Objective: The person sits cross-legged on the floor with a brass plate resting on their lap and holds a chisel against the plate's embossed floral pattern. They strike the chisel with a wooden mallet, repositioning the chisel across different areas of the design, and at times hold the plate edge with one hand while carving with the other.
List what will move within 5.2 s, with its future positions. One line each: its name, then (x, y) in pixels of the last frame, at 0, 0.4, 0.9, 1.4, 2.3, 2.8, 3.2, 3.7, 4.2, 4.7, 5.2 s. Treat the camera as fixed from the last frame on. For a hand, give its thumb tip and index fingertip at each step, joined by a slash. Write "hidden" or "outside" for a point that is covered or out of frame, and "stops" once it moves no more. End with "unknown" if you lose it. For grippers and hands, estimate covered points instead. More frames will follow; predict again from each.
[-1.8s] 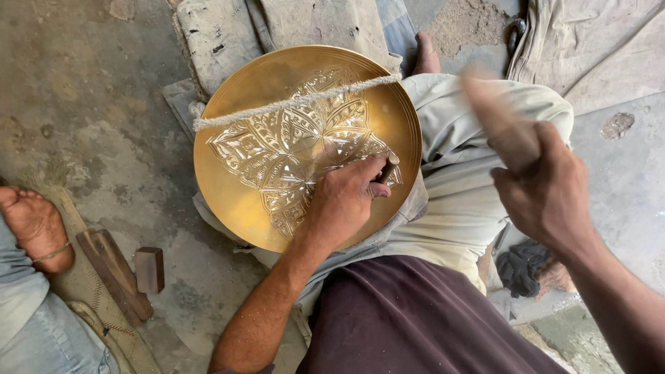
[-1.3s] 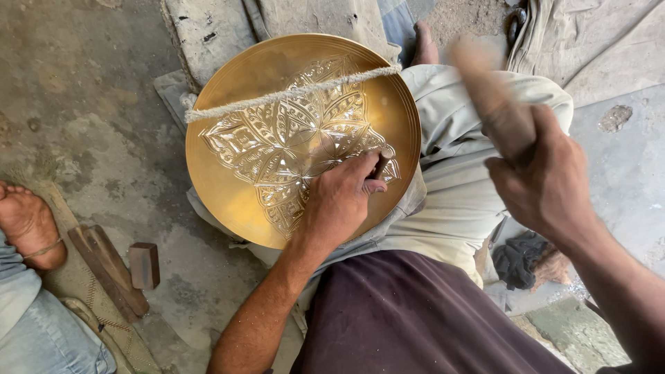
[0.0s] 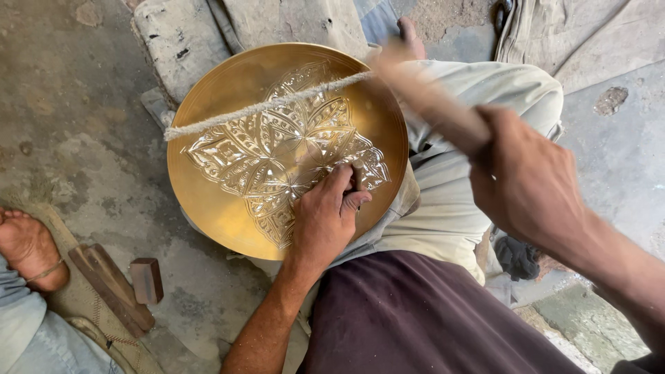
wooden mallet stick: (468, 132) (475, 149) (487, 148) (490, 161) (539, 169) (530, 198) (543, 207) (549, 146) (413, 116) (362, 145) (374, 117)
small metal chisel: (351, 180) (357, 179) (367, 180) (377, 185) (395, 192) (399, 200) (398, 208) (262, 232) (291, 219) (296, 215) (298, 201)
left hand: (372, 192)/(355, 181) (373, 197)/(355, 179) (380, 200)/(366, 181) (384, 201)/(377, 179) (394, 213)/(397, 182) (392, 220)/(398, 195) (380, 221)/(394, 207) (286, 226)/(269, 223) (305, 208)/(290, 215) (312, 203)/(299, 212) (320, 197)/(300, 204)
right hand: (484, 151)/(486, 119) (485, 155)/(483, 128) (504, 165)/(505, 133) (512, 185)/(513, 150) (510, 206)/(533, 171) (510, 225)/(539, 194) (503, 243)/(530, 210) (508, 193)/(542, 153) (440, 114)/(425, 83) (329, 138)/(305, 124) (358, 99)/(333, 84)

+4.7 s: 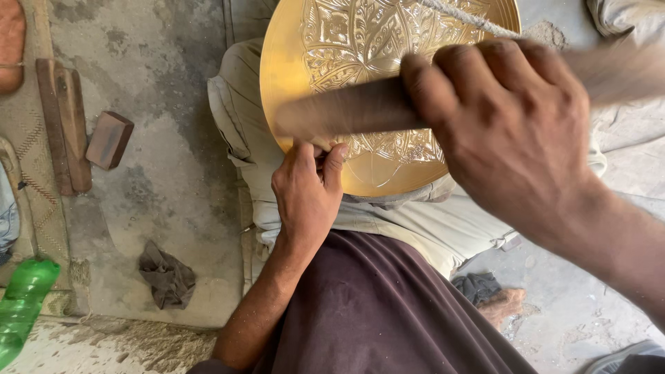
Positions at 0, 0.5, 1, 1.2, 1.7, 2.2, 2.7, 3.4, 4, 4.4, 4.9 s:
wooden mallet stick: (468, 96) (477, 84) (482, 92) (454, 65) (451, 61) (473, 81) (487, 75) (468, 82) (481, 73) (403, 76) (449, 91)
small metal chisel: (324, 149) (334, 135) (342, 138) (343, 139) (345, 139) (344, 145) (342, 152) (345, 156) (344, 164) (344, 168) (343, 175)
left hand: (346, 146)/(328, 147) (356, 144)/(336, 139) (360, 149)/(339, 139) (358, 149)/(338, 136) (361, 151)/(339, 139) (362, 155)/(342, 148) (361, 157)/(339, 154) (365, 162)/(344, 159) (365, 167)/(345, 171) (368, 170)/(347, 175) (370, 173)/(347, 178)
right hand: (439, 73)/(431, 44) (474, 58)/(463, 30) (486, 80)/(478, 48) (484, 87)/(476, 51) (478, 75)/(462, 45) (481, 80)/(452, 44) (469, 70)/(436, 49) (455, 67)/(431, 56) (427, 72)/(424, 66) (444, 67)/(410, 55) (432, 80)/(423, 68)

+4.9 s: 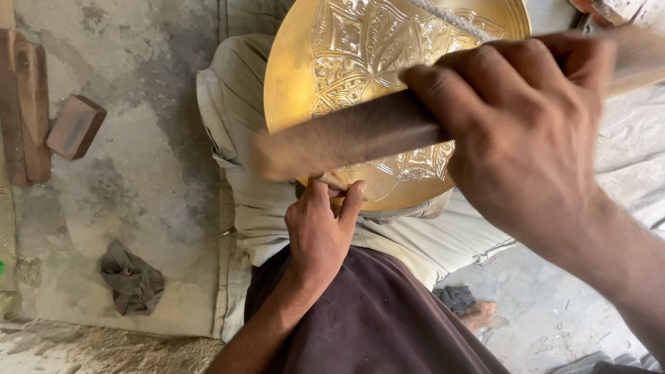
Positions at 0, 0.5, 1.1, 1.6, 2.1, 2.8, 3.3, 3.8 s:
wooden mallet stick: (457, 109) (485, 118) (522, 239) (525, 219) (538, 172) (536, 165) (520, 167) (511, 168)
small metal chisel: (337, 184) (341, 191) (334, 157) (419, 156) (415, 151) (404, 148) (396, 150) (394, 156)
left hand: (364, 184)/(340, 187) (363, 191)/(341, 191) (348, 168)/(339, 142) (416, 177)/(426, 147) (411, 171)/(415, 148) (409, 167)/(405, 142) (403, 171)/(388, 152) (402, 174)/(386, 158)
right hand: (441, 97)/(433, 84) (451, 110)/(445, 94) (491, 247)/(515, 238) (494, 225)/(529, 218) (506, 189)/(531, 167) (515, 177)/(536, 154) (507, 191)/(525, 163) (505, 196)/(517, 171)

